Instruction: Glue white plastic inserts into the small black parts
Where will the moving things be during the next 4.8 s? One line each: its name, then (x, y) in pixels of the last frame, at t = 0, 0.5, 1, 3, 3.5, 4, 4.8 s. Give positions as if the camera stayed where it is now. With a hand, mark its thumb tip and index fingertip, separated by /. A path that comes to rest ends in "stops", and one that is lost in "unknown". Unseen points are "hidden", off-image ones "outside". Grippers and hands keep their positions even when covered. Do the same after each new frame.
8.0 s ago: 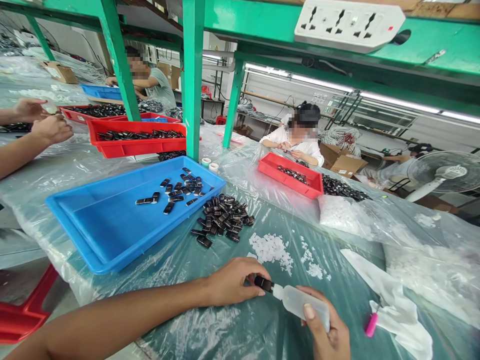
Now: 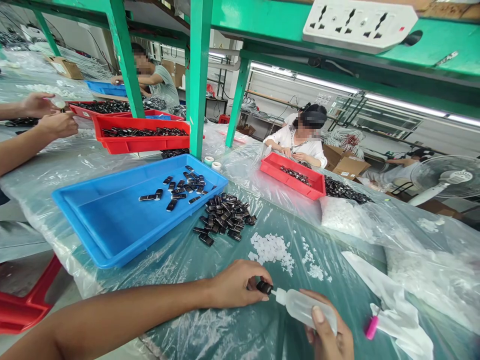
translucent glue bottle: hidden (318, 288) (306, 291) stops
small black part: (264, 286) (263, 284) (264, 286) (267, 299) (268, 299) (267, 295) (266, 291)
pink-handled needle tool: (372, 326) (372, 326) (372, 326) hidden hidden (352, 310) (359, 320)
white cloth: (394, 305) (394, 305) (394, 305) (394, 305) (394, 305) (394, 305) (361, 290)
left hand: (270, 303)/(275, 292) (270, 301)/(275, 291) (269, 298)/(276, 291) (267, 311)/(281, 310) (271, 311)/(283, 308) (270, 306)/(283, 304) (270, 302)/(281, 298)

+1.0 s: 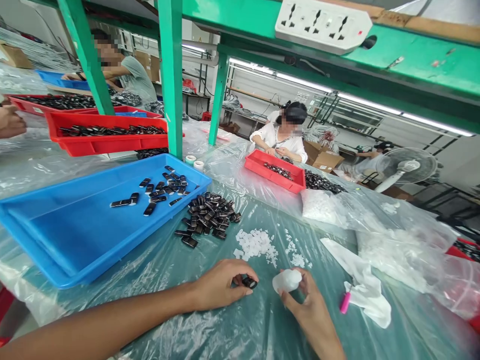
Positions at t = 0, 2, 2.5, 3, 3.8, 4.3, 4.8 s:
small black part: (248, 282) (251, 295) (252, 294) (251, 291) (250, 286) (245, 260) (241, 251)
pink-handled needle tool: (345, 302) hidden hidden (326, 292) (335, 300) (315, 314) (315, 314)
white cloth: (363, 284) (363, 284) (363, 284) (363, 284) (335, 273) (335, 286) (335, 286)
left hand: (254, 293)/(260, 285) (252, 306)/(265, 302) (255, 306)/(267, 301) (254, 301)/(267, 297) (254, 297)/(265, 291) (251, 267)/(255, 266) (248, 259)/(250, 258)

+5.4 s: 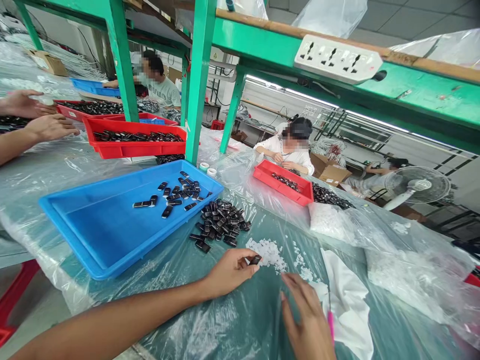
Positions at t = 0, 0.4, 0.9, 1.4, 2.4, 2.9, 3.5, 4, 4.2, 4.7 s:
small black part: (254, 260) (253, 258) (260, 280) (263, 280) (261, 275) (264, 287) (265, 285) (264, 286) (264, 291) (255, 254)
left hand: (261, 267)/(262, 269) (260, 264)/(263, 265) (270, 290)/(265, 296) (271, 290)/(266, 300) (270, 284)/(272, 286) (273, 296)/(275, 301) (271, 294)/(275, 302) (272, 296)/(271, 308) (270, 274)/(274, 301) (264, 255)/(268, 256)
right hand: (287, 295)/(282, 275) (261, 271)/(250, 268) (276, 282)/(273, 274) (274, 288)/(269, 274) (279, 275)/(273, 279) (279, 288)/(276, 286) (276, 293)/(272, 285) (272, 293)/(269, 284) (275, 290)/(272, 280) (286, 288)/(282, 279)

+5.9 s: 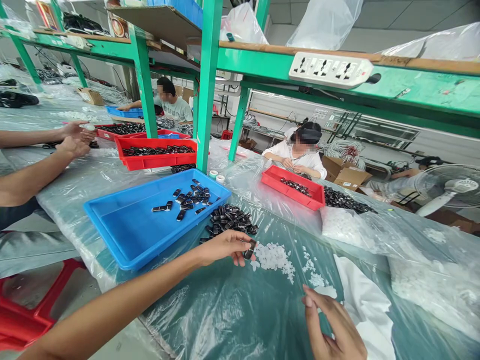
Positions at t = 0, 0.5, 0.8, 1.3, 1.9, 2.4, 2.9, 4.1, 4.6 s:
translucent glue bottle: (325, 294) (325, 294) (318, 297) (311, 287) (299, 286) (298, 286) (300, 287) (308, 290) (306, 290)
small black part: (250, 249) (267, 255) (269, 264) (265, 264) (260, 275) (228, 251) hidden hidden hidden
small black part: hidden hidden hidden hidden hidden hidden (243, 236) (257, 253) (259, 254)
left hand: (254, 247)/(258, 250) (270, 252)/(276, 254) (276, 275)/(274, 273) (267, 252)/(268, 270) (268, 283)/(268, 281) (235, 240)/(235, 244) (252, 239)/(251, 243) (263, 253)/(268, 258) (259, 241)/(268, 258)
right hand: (309, 302)/(302, 293) (332, 301)/(344, 276) (322, 298)/(322, 297) (312, 288)/(313, 281) (298, 286)/(299, 278) (297, 287)/(300, 279) (297, 289)/(300, 279) (321, 285)/(304, 267) (319, 287)/(304, 286)

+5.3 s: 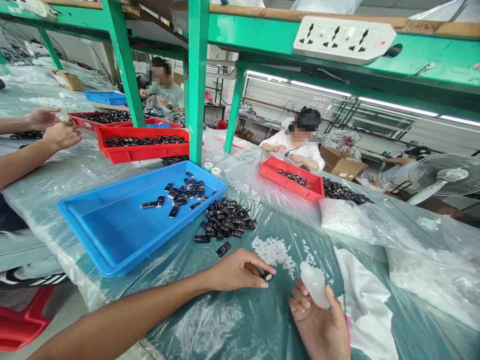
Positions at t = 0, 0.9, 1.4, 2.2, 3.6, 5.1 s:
translucent glue bottle: (314, 284) (302, 300) (302, 303) (300, 301) (301, 301) (302, 306)
small black part: (265, 274) (264, 282) stops
left hand: (270, 289)/(278, 274) (271, 300)/(276, 283) (271, 299)/(277, 286) (270, 300)/(270, 287) (271, 296)/(276, 283) (270, 298)/(272, 288)
right hand: (325, 285)/(313, 285) (306, 290)/(302, 288) (305, 294)/(302, 290) (301, 296)/(301, 288) (303, 293)/(302, 289) (300, 300)/(303, 294)

